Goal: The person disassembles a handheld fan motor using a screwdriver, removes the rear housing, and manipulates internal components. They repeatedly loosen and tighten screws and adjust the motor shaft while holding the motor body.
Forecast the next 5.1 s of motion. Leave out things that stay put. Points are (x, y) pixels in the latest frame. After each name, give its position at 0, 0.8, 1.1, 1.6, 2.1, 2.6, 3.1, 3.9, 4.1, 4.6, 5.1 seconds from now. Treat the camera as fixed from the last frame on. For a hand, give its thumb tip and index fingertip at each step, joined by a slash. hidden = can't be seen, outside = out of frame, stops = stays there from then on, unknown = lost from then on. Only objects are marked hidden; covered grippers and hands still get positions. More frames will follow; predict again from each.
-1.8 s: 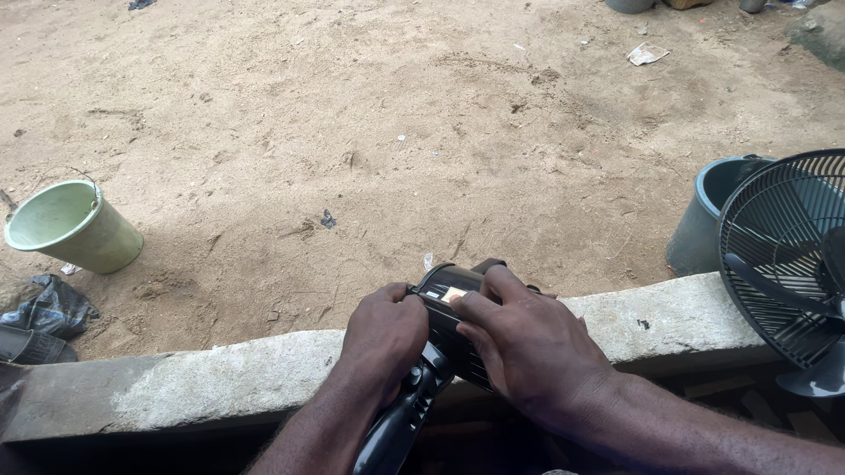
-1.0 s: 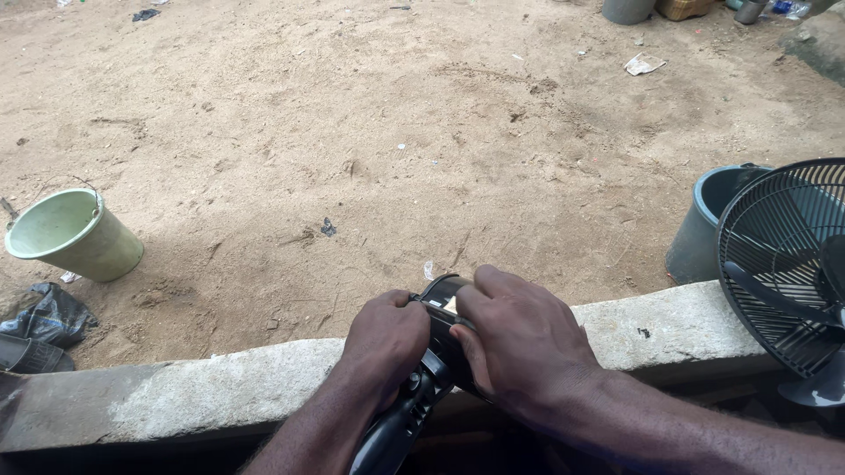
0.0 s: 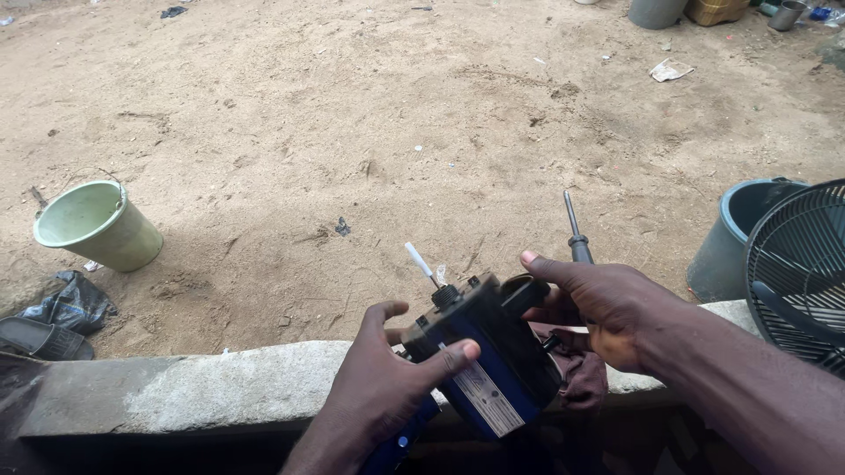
black fan motor on stand: (482, 356) (471, 307) (449, 286) (424, 309) (361, 353) (323, 402) (293, 379) (313, 354) (301, 351) (278, 370) (273, 366)
black-handled screwdriver: (578, 243) (524, 162) (522, 182) (505, 212) (400, 311) (384, 339) (428, 366) (406, 367) (392, 384) stops
left hand: (472, 341)/(398, 315) (500, 384)/(477, 345) (472, 369)/(416, 304) (396, 315)/(435, 365) (337, 375)/(363, 421) (305, 438)/(262, 474) (280, 412)/(264, 435) (305, 375)/(286, 401) (290, 375)/(276, 401) (266, 394)/(251, 425) (254, 391)/(251, 419)
right hand: (531, 263)/(531, 299) (497, 212)/(513, 218) (495, 214)/(521, 237) (477, 239)/(485, 248) (405, 324)/(419, 325) (425, 329)/(445, 371) (448, 367)/(462, 374) (428, 383)/(457, 395) (401, 366)/(416, 369) (379, 370)/(391, 365) (359, 353)/(369, 345)

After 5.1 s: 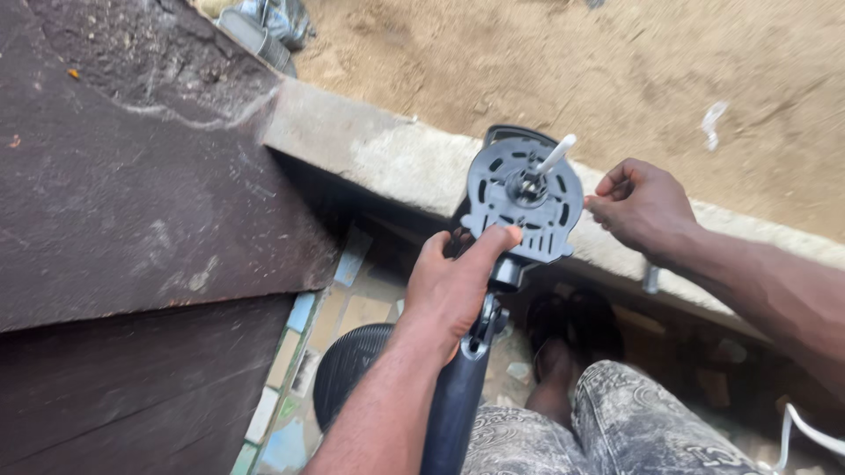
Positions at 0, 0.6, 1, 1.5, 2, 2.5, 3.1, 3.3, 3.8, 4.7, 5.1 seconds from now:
black fan motor on stand: (523, 202) (579, 194) (593, 223) (603, 235) (609, 225) (613, 210) (622, 170) (620, 177) (608, 151) (654, 155) (679, 160)
black-handled screwdriver: (652, 274) (652, 274) (652, 274) (652, 274) (652, 274) (652, 274) (641, 257) (683, 240) (844, 210) outside outside
left hand: (514, 235)/(469, 239) (574, 236)/(513, 225) (590, 277)/(505, 243) (591, 289)/(525, 261) (605, 271)/(523, 255) (604, 254)/(523, 235) (606, 221)/(501, 203) (609, 217)/(512, 195) (598, 184)/(530, 183) (639, 194)/(532, 186) (667, 200)/(546, 187)
right hand: (585, 204)/(600, 199) (616, 228)/(627, 222) (622, 279)/(648, 270) (624, 302)/(669, 304) (646, 294)/(654, 275) (701, 221)/(701, 250) (624, 273)/(638, 285) (664, 255)/(673, 255) (841, 234)/(825, 215) outside outside

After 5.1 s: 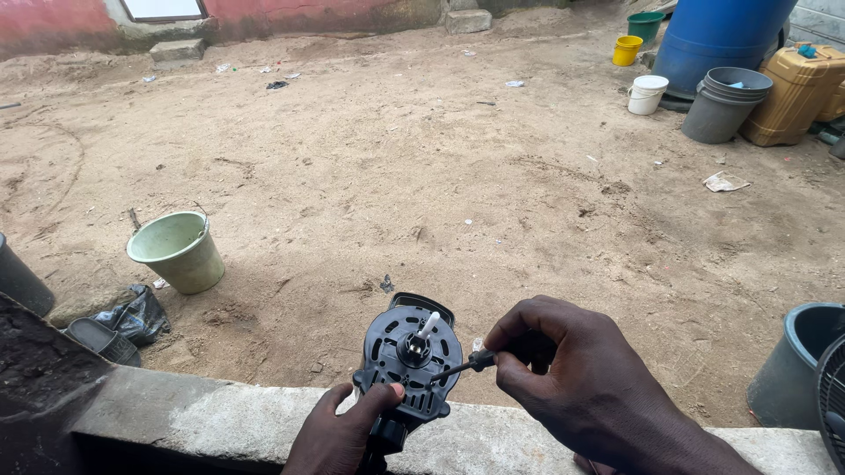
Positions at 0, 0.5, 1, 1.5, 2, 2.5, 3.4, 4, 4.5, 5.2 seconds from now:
black fan motor on stand: (411, 359) (410, 353) (419, 353) (428, 350) (427, 351) (440, 355) (454, 361) (442, 355) (457, 366) (444, 352)
black-handled screwdriver: (483, 358) (483, 355) (485, 352) (487, 341) (493, 346) (512, 352) (526, 357) (516, 360) (524, 350) (525, 344)
left hand: (394, 380)/(347, 401) (394, 374)/(351, 393) (404, 374)/(358, 387) (416, 370)/(377, 383) (415, 372)/(377, 387) (427, 377)/(392, 392) (437, 383)/(399, 393) (425, 377)/(386, 388) (449, 384)/(410, 393) (442, 374)/(401, 394)
right hand: (493, 368)/(488, 357) (500, 365)/(495, 354) (500, 360)/(501, 352) (478, 326)/(481, 313) (514, 326)/(530, 340) (511, 335)/(526, 337) (542, 331)/(558, 346) (536, 345)/(555, 358) (498, 324)/(514, 324) (505, 342)/(506, 320)

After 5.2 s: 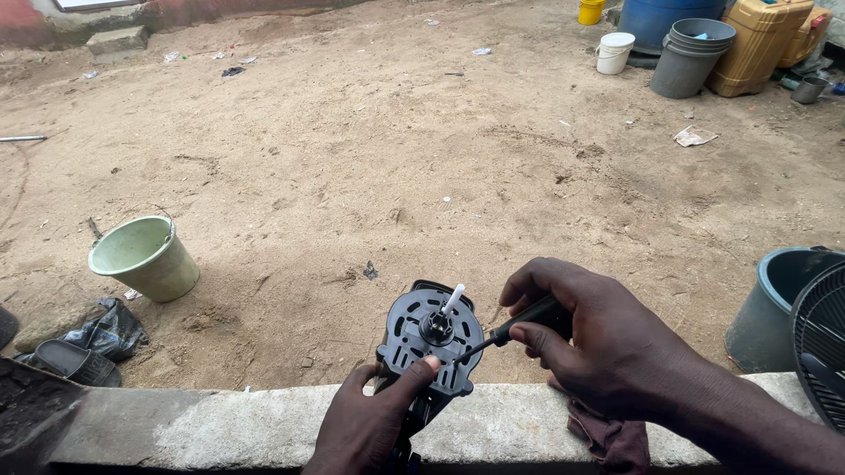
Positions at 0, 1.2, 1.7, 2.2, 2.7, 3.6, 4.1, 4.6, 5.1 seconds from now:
black fan motor on stand: (430, 339) (409, 352) (414, 352) (417, 365) (413, 369) (408, 354) (419, 353) (422, 364) (414, 365)
black-handled screwdriver: (506, 332) (476, 385) (460, 391) (488, 414) (469, 411) (478, 363) (481, 355) (488, 365) (487, 376)
left hand: (430, 362)/(391, 385) (416, 384)/(356, 367) (424, 394)/(357, 351) (427, 409)/(367, 364) (420, 412)/(358, 353) (411, 387)/(348, 375) (416, 387)/(358, 382) (421, 402)/(354, 384) (411, 400)/(354, 395)
right hand: (488, 327)/(488, 304) (491, 409)/(477, 390) (488, 414)/(468, 396) (485, 408)/(488, 419) (495, 413)/(516, 403) (469, 346)/(488, 309) (481, 345)/(506, 333) (488, 344)/(514, 340) (495, 365)/(514, 359)

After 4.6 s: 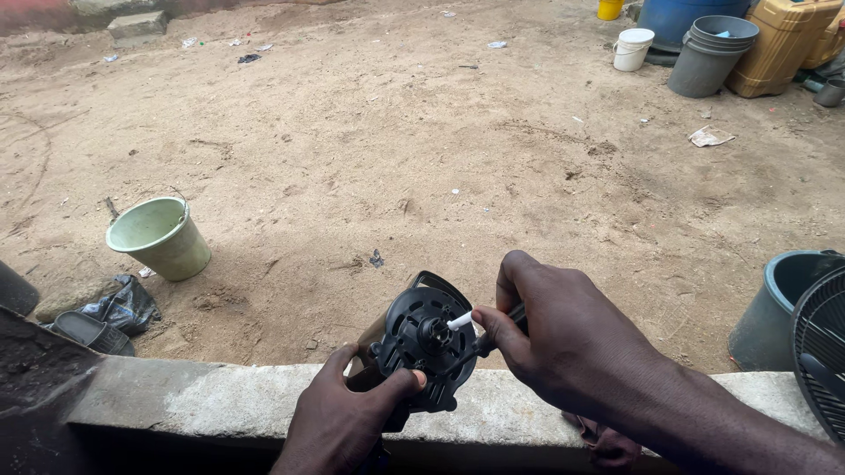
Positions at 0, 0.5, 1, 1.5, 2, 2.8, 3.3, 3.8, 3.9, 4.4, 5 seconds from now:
black fan motor on stand: (422, 343) (415, 344) (415, 351) (424, 364) (411, 377) (393, 393) (334, 449) (261, 451) (256, 439) (295, 405) (322, 390)
black-handled screwdriver: (486, 343) (484, 353) (481, 359) (492, 357) (489, 363) (462, 392) (374, 462) outside outside (319, 389) (366, 366)
left hand: (420, 378)/(356, 361) (410, 375)/(356, 371) (410, 386)/(354, 380) (420, 399)/(354, 397) (415, 412)/(348, 423) (392, 432)/(334, 430) outside outside outside (282, 448)/(240, 461) (310, 426)/(271, 442)
right hand: (486, 323)/(512, 320) (492, 343)/(512, 338) (478, 347)/(500, 343) (488, 331)/(513, 309) (494, 341)/(505, 329) (455, 376)/(481, 351) (370, 442)/(402, 407) outside/(278, 424) (212, 474)/(243, 423) (293, 374)/(332, 344) (369, 352)/(404, 336)

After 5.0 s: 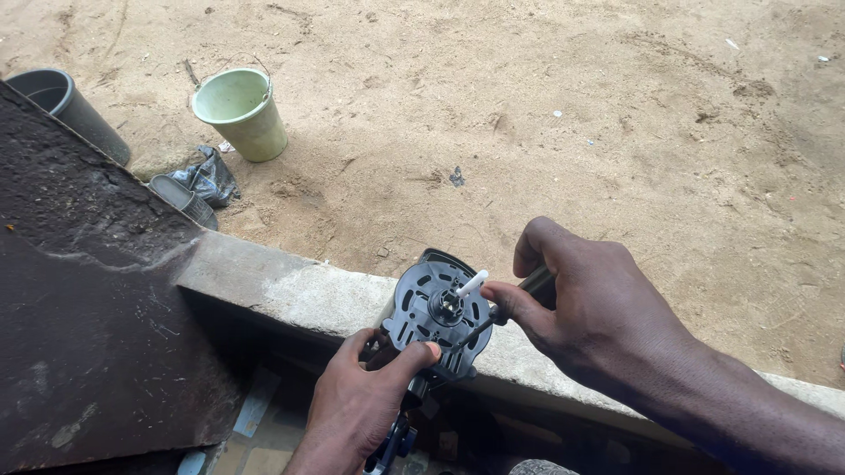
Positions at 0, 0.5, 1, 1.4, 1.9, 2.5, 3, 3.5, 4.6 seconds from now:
black fan motor on stand: (436, 318) (439, 325) (413, 329) (411, 306) (400, 298) (409, 291) (440, 320) (505, 398) (650, 370)
black-handled screwdriver: (499, 313) (519, 316) (523, 326) (548, 389) (536, 384) (522, 379) (514, 276) (585, 349) (797, 328)
left hand: (433, 353)/(378, 350) (442, 363)/(376, 352) (425, 358)/(340, 357) (419, 325)/(355, 337) (406, 317)/(358, 337) (394, 315)/(372, 323) (424, 359)/(404, 340) (495, 461)/(438, 395) (651, 409)/(592, 393)
right hand: (507, 301)/(541, 292) (521, 284)/(557, 264) (541, 294)/(542, 280) (484, 343)/(488, 340) (477, 341)/(483, 338) (475, 337)/(485, 337) (465, 285)/(474, 281) (538, 379)/(519, 362) (812, 252)/(773, 236)

